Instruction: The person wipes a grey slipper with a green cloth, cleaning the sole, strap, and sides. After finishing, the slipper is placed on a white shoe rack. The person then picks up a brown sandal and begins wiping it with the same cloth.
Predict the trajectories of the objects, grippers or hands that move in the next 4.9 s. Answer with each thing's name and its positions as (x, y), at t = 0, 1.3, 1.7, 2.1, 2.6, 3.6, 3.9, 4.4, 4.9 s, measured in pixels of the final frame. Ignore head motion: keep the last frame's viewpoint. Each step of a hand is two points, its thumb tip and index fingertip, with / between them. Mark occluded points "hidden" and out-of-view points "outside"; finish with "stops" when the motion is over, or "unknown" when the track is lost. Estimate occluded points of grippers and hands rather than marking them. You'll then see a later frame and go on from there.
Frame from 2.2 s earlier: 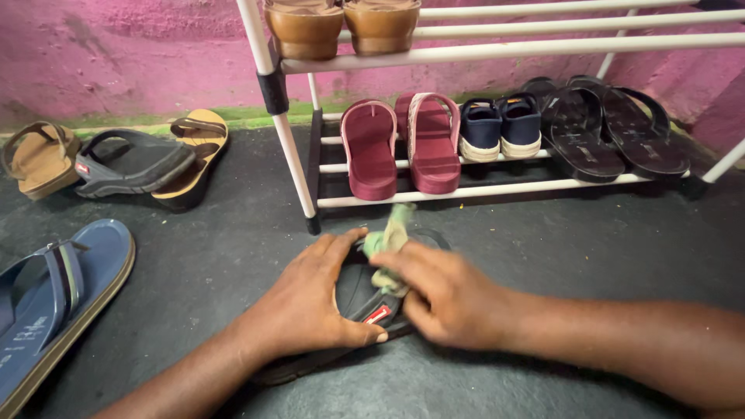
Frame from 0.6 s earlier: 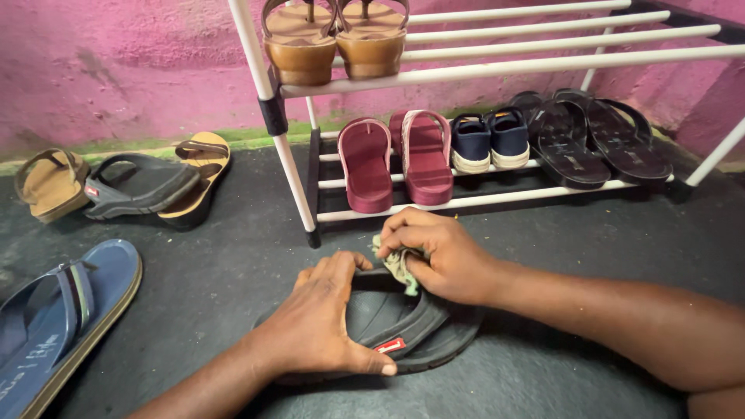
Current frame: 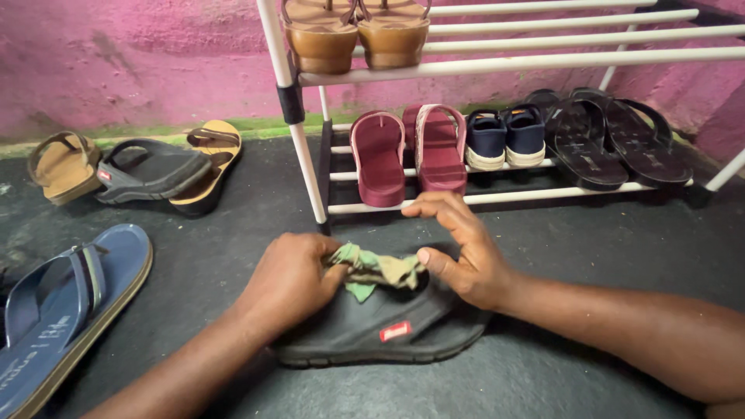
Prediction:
grey slipper with red label: (378, 317) (376, 318) (363, 319) (392, 324) (372, 313) stops
green cloth: (372, 268) (293, 271) (309, 282) (393, 315) (332, 307) (336, 302) (337, 302) (299, 308) (349, 327)
left hand: (343, 270)/(345, 256) (371, 279)/(384, 246) (299, 298)/(298, 280) (366, 333)/(368, 331) (318, 313)/(315, 302) (322, 304)/(340, 289) (317, 304)/(333, 293) (287, 301)/(296, 297) (327, 336)/(346, 321)
right hand: (417, 258)/(407, 215) (401, 277)/(412, 262) (403, 272)/(415, 259) (407, 271)/(417, 258) (410, 267)/(418, 255) (411, 267)/(419, 255) (410, 265)/(418, 254) (410, 264)/(419, 256) (408, 266)/(413, 252)

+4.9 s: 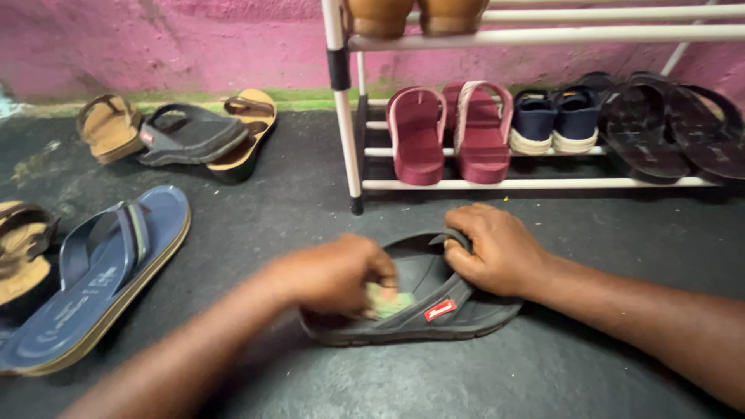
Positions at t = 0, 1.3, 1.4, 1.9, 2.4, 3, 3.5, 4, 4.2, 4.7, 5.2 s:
grey slipper with red label: (413, 291) (415, 306) (415, 307) (413, 319) (409, 328) (404, 307) (410, 271) (410, 277) stops
green cloth: (387, 303) (440, 277) (438, 280) (408, 310) (448, 271) (470, 322) (452, 268) (476, 218) (465, 262) (472, 217) (476, 255)
left hand: (364, 309)/(383, 296) (430, 292)/(437, 282) (426, 299)/(435, 294) (399, 303)/(412, 304) (444, 306)/(456, 264) (442, 317)/(452, 257) (419, 284)/(425, 229) (428, 285)/(431, 239) (425, 288)/(437, 241) (432, 288)/(441, 234) (427, 302)/(412, 199)
right hand: (450, 247)/(456, 234) (456, 260)/(448, 224) (467, 311)/(443, 256) (449, 310)/(430, 244) (444, 308)/(438, 237) (468, 295)/(461, 224) (458, 280)/(450, 253) (478, 229)/(486, 218) (467, 278)/(481, 276) (473, 227)/(466, 210) (460, 256)/(448, 239)

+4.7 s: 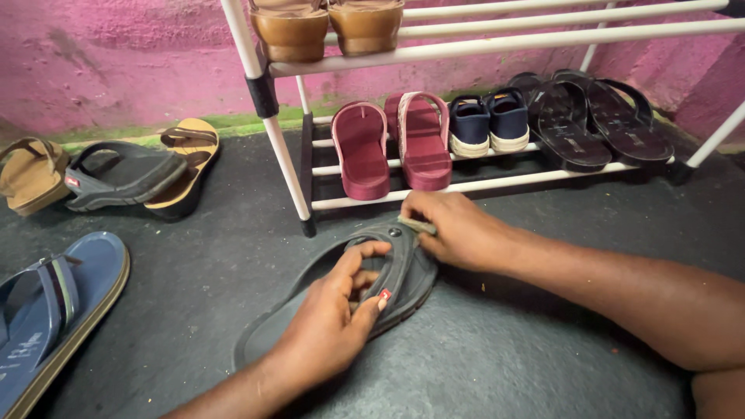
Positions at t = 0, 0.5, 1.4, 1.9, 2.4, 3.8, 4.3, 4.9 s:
grey slipper with red label: (363, 296) (365, 294) (365, 292) (364, 292) (341, 346) (366, 325) (349, 299) (360, 297)
green cloth: (417, 225) (419, 263) (408, 225) (407, 221) (411, 316) (413, 311) (401, 299) (370, 346)
left hand: (382, 302)/(386, 246) (380, 316)/(355, 215) (373, 324)/(363, 217) (383, 331)/(363, 219) (378, 330)/(329, 223) (344, 317)/(358, 264) (333, 287)/(333, 247) (339, 305)/(360, 254)
right hand: (419, 234)/(411, 219) (405, 266)/(391, 251) (412, 227)/(398, 211) (404, 226)/(396, 210) (421, 323)/(418, 317) (396, 309)/(383, 280) (394, 303)/(377, 278) (402, 358)/(376, 351)

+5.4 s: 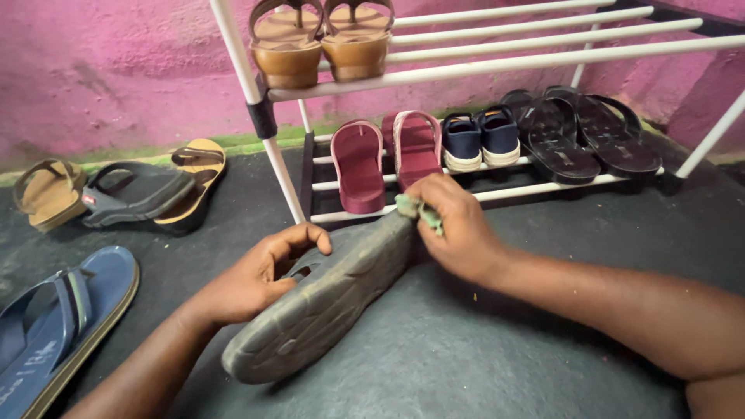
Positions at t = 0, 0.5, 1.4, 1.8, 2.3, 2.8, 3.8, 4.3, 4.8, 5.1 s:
grey slipper with red label: (328, 293) (334, 295) (422, 261) (434, 299) (380, 247) (398, 230) (403, 257) (413, 262) (412, 249) (411, 260)
green cloth: (419, 212) (420, 207) (486, 190) (472, 281) (377, 245) (368, 274) (447, 225) (467, 214) (380, 257) (398, 273)
left hand: (295, 292)/(329, 257) (303, 295)/(331, 271) (316, 293)/(335, 268) (381, 389)/(382, 281) (331, 287)/(338, 255) (330, 300)/(333, 266) (328, 300)/(347, 266) (332, 299)/(349, 278) (355, 312)/(351, 249) (365, 322)/(356, 247)
right hand: (420, 217)/(407, 198) (424, 204)/(416, 197) (571, 191)/(459, 179) (454, 304)/(472, 257) (387, 269)/(385, 243) (397, 295)/(370, 274) (443, 228)/(437, 220) (476, 213)/(466, 207) (396, 285)/(376, 267) (403, 274)/(391, 263)

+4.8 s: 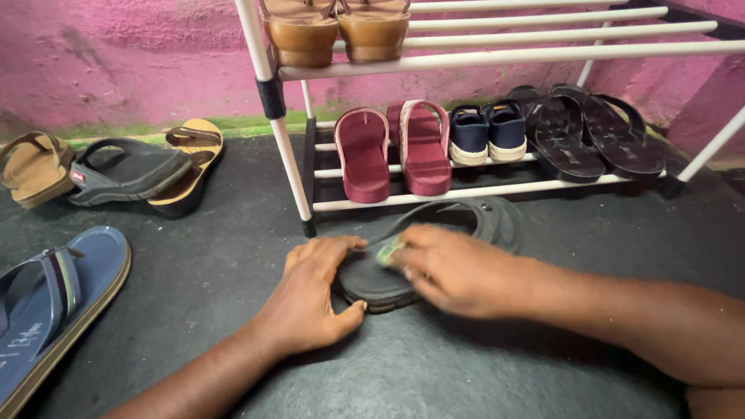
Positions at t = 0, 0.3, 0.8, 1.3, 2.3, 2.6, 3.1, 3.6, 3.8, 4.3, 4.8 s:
grey slipper with red label: (421, 247) (421, 257) (431, 262) (435, 260) (431, 270) (433, 272) (436, 269) (433, 272) (433, 267) (439, 260) (435, 272)
green cloth: (390, 253) (406, 270) (397, 278) (376, 275) (428, 249) (414, 245) (386, 255) (393, 260) (455, 203) (443, 317) (450, 206)
left hand: (361, 308)/(360, 244) (371, 318)/(365, 241) (385, 336)/(371, 240) (384, 337)/(370, 238) (386, 339)/(377, 276) (385, 337)/(377, 277) (386, 337)/(375, 277) (385, 336)/(377, 255) (383, 342)/(381, 251) (384, 339)/(381, 256) (385, 338)/(383, 259)
right hand: (405, 282)/(384, 263) (411, 271)/(399, 260) (407, 292)/(400, 280) (393, 286)/(384, 275) (434, 251)/(434, 249) (434, 249)/(425, 249) (402, 272)/(392, 266) (417, 267)/(403, 257) (473, 205)/(464, 195) (447, 297)/(436, 290) (451, 248)/(442, 243)

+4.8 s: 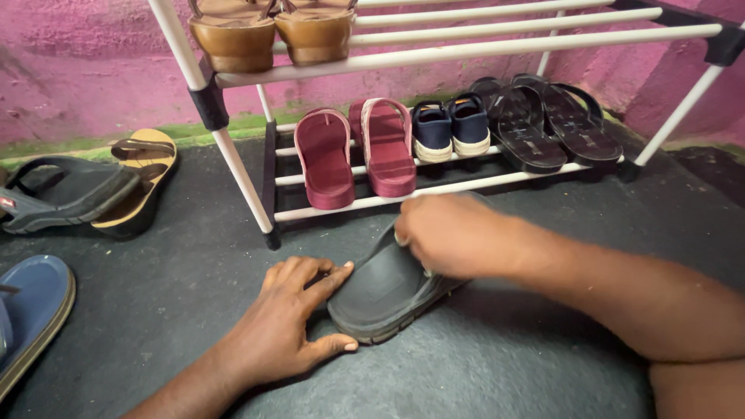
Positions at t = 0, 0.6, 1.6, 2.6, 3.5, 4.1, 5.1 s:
grey slipper with red label: (402, 274) (405, 270) (408, 268) (406, 280) (381, 275) (380, 282) (386, 284)
green cloth: (413, 204) (373, 269) hidden (451, 223) (451, 238) (482, 235) (417, 230)
left hand: (354, 348)/(347, 264) (354, 350)/(346, 267) (354, 349)/(348, 276) (338, 360)/(326, 292) (333, 358)/(352, 318) (353, 353)/(356, 317) (359, 349)/(354, 325)
right hand: (417, 248)/(408, 243) (390, 271)/(374, 278) (432, 208)/(433, 207) (466, 219)/(465, 209) (457, 217)/(447, 208) (491, 216)/(481, 221) (425, 230)/(418, 224)

